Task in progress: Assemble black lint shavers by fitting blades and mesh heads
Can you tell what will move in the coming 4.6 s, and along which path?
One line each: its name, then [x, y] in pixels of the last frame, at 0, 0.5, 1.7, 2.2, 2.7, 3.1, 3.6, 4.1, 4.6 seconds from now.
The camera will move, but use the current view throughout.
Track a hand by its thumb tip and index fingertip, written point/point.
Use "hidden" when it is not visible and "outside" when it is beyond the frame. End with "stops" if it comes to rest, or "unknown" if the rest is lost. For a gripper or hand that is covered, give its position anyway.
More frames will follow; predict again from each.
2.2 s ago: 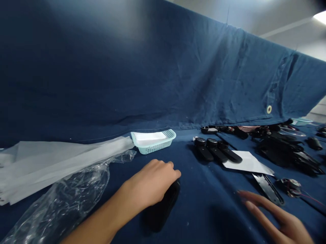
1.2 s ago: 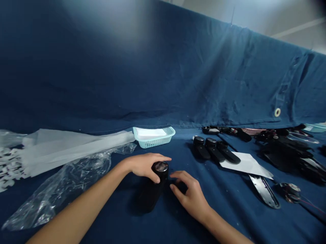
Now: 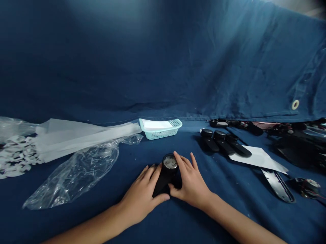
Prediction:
black lint shaver with silver mesh head: [165, 176] [163, 177] [160, 173] [160, 177] [165, 175] [169, 169] [164, 178] [159, 176] [162, 178]
left hand: [167, 197]/[162, 166] [162, 193]/[164, 166] [159, 183]/[157, 162] [161, 194]/[163, 173] [159, 187]/[162, 187] [157, 179]/[158, 179] [149, 172]/[159, 174] [158, 182]/[157, 179] [166, 192]/[156, 178]
right hand: [174, 183]/[174, 153] [175, 183]/[177, 153] [188, 167]/[185, 168] [190, 167]/[188, 177] [186, 175]/[187, 183] [178, 180]/[173, 170] [183, 188]/[175, 176] [180, 189]/[177, 165] [185, 187]/[181, 162]

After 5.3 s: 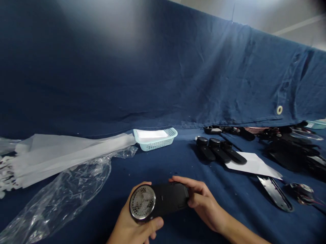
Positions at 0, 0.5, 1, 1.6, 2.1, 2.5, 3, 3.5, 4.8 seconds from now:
black lint shaver with silver mesh head: [159, 201] [161, 203] [156, 191] [155, 190] [155, 189] [156, 190] [158, 195] [154, 191] [156, 207]
left hand: [164, 218]/[147, 187] [160, 209]/[155, 197] [150, 190]/[151, 194] [149, 185]/[150, 187] [152, 187]/[149, 184] [158, 193]/[143, 183] [165, 210]/[147, 189] [158, 198]/[143, 190] [158, 223]/[150, 193]
right hand: [192, 209]/[174, 181] [192, 209]/[173, 189] [185, 199]/[172, 184] [178, 205]/[177, 195] [182, 203]/[174, 197] [178, 210]/[167, 200] [175, 219]/[166, 207] [179, 199]/[179, 192] [185, 194]/[180, 187]

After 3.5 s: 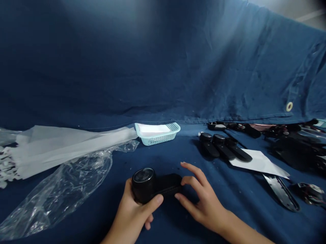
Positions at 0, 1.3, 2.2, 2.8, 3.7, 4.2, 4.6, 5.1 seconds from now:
black lint shaver with silver mesh head: [155, 186] [158, 202] [160, 208] [163, 212] [163, 198] [160, 189] stops
left hand: [160, 193]/[144, 185] [160, 219]/[151, 189] [158, 219]/[160, 195] [156, 223]/[165, 197] [160, 215]/[156, 182] [160, 204]/[151, 180] [162, 203]/[152, 179] [152, 185]/[154, 179]
right hand: [181, 195]/[181, 188] [187, 190]/[182, 183] [187, 193]/[180, 191] [188, 209]/[171, 202] [181, 199]/[163, 186] [174, 210]/[156, 194] [179, 203]/[163, 189] [175, 211]/[169, 184]

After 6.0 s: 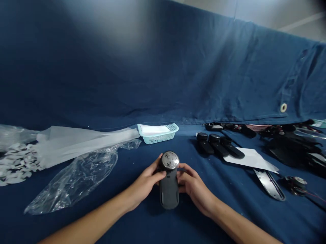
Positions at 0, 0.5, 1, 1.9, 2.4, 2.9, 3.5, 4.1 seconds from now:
black lint shaver with silver mesh head: [170, 181] [173, 175] [175, 177] [175, 178] [174, 178] [176, 180] [179, 178] [180, 178]
right hand: [177, 176]/[176, 169] [179, 170]/[179, 165] [181, 168]/[181, 165] [180, 169]/[183, 168] [181, 170]/[182, 168] [178, 171]/[177, 166] [179, 169]/[176, 160] [174, 174]/[174, 162]

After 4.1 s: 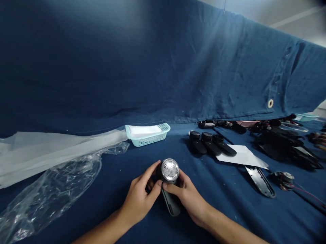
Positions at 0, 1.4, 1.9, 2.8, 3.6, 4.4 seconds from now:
black lint shaver with silver mesh head: [170, 187] [167, 190] [168, 192] [174, 198] [166, 190] [165, 185]
left hand: [160, 181]/[160, 162] [159, 171]/[161, 162] [161, 172]/[162, 162] [164, 182]/[165, 173] [156, 168]/[163, 176] [158, 169]/[162, 161]
right hand: [163, 184]/[164, 169] [174, 180]/[170, 176] [173, 181]/[171, 177] [162, 189]/[161, 175] [170, 177]/[162, 170] [173, 173]/[170, 166]

